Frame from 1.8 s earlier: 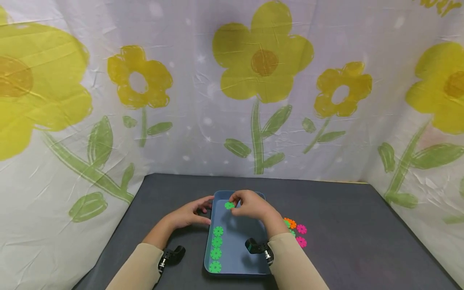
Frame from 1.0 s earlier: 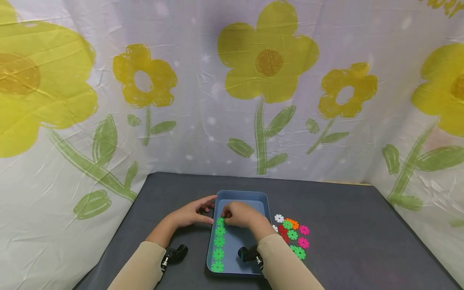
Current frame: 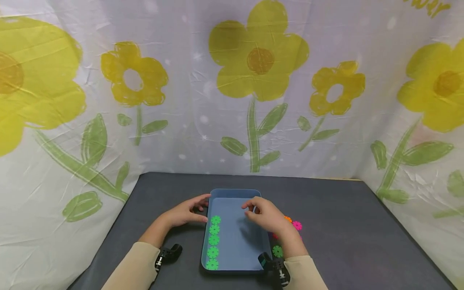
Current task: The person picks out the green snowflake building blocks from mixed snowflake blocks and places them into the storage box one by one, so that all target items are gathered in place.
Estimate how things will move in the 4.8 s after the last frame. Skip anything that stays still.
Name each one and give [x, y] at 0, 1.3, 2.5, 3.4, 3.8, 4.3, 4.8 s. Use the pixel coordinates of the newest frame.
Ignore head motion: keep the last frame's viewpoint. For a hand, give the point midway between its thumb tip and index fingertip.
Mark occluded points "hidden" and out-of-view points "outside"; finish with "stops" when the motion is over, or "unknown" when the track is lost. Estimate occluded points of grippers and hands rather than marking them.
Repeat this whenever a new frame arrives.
green snowflake block: hidden [280, 220] [281, 215] [255, 195] [241, 195] [226, 200] [217, 206]
right hand: [238, 209] [274, 217] [275, 215] [249, 196] [235, 195] [220, 200] [212, 205]

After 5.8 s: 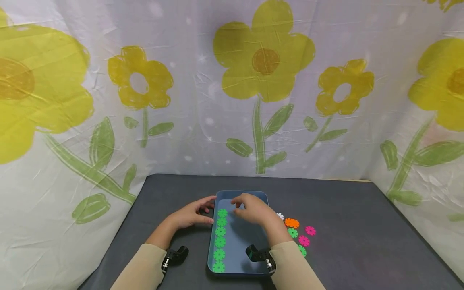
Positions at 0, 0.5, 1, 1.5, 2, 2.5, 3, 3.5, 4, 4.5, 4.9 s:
green snowflake block: [292, 233] [292, 233] [292, 233] [292, 233] [293, 232] [289, 224] [287, 220] [286, 220] [280, 211] [265, 197] [249, 193]
right hand: [227, 205] [245, 210] [269, 207] [286, 226] [285, 230] [283, 224] [279, 219] [279, 219] [273, 211] [258, 198] [242, 195]

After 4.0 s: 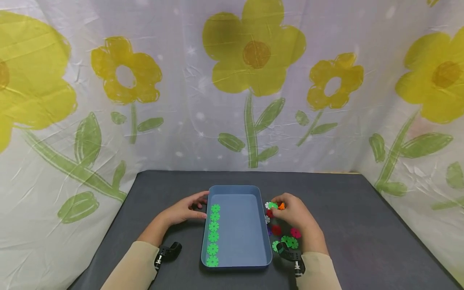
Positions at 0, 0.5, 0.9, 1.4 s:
green snowflake block: [273, 205] [258, 192] [241, 188] [225, 189]
right hand: [266, 205] [250, 193] [235, 190] [218, 190]

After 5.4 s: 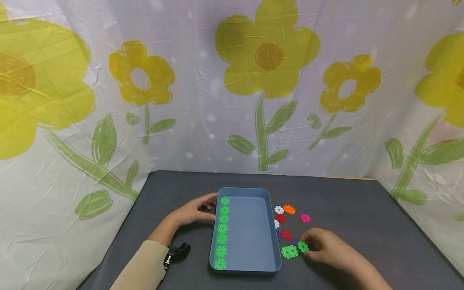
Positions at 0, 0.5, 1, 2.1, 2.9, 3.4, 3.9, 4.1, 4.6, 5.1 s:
green snowflake block: [303, 246] [284, 232] [257, 233] [234, 264] stops
right hand: [294, 247] [277, 234] [251, 234] [230, 262] [253, 249] [279, 248] [288, 249] [288, 248] [285, 252] [289, 243]

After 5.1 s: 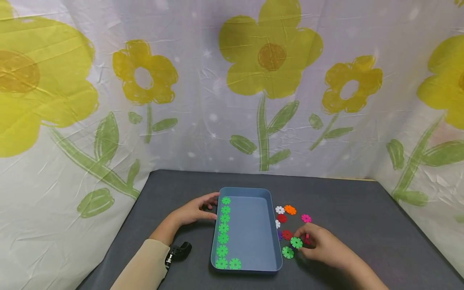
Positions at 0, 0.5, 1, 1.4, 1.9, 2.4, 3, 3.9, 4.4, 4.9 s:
green snowflake block: [297, 242] [291, 229] [272, 218] [257, 217] [239, 231] [235, 246] stops
right hand: [290, 242] [286, 231] [266, 220] [251, 218] [235, 231] [231, 245] [232, 245] [247, 224] [264, 222] [281, 236]

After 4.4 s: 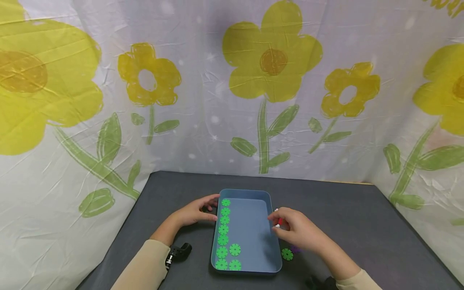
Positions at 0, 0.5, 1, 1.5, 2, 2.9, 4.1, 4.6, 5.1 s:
green snowflake block: [287, 255] [287, 255] [287, 255] [286, 255] [288, 250] [276, 219] [235, 222] [236, 235] [237, 237]
right hand: [264, 224] [281, 238] [281, 253] [281, 255] [282, 250] [271, 221] [231, 222] [232, 233] [237, 221]

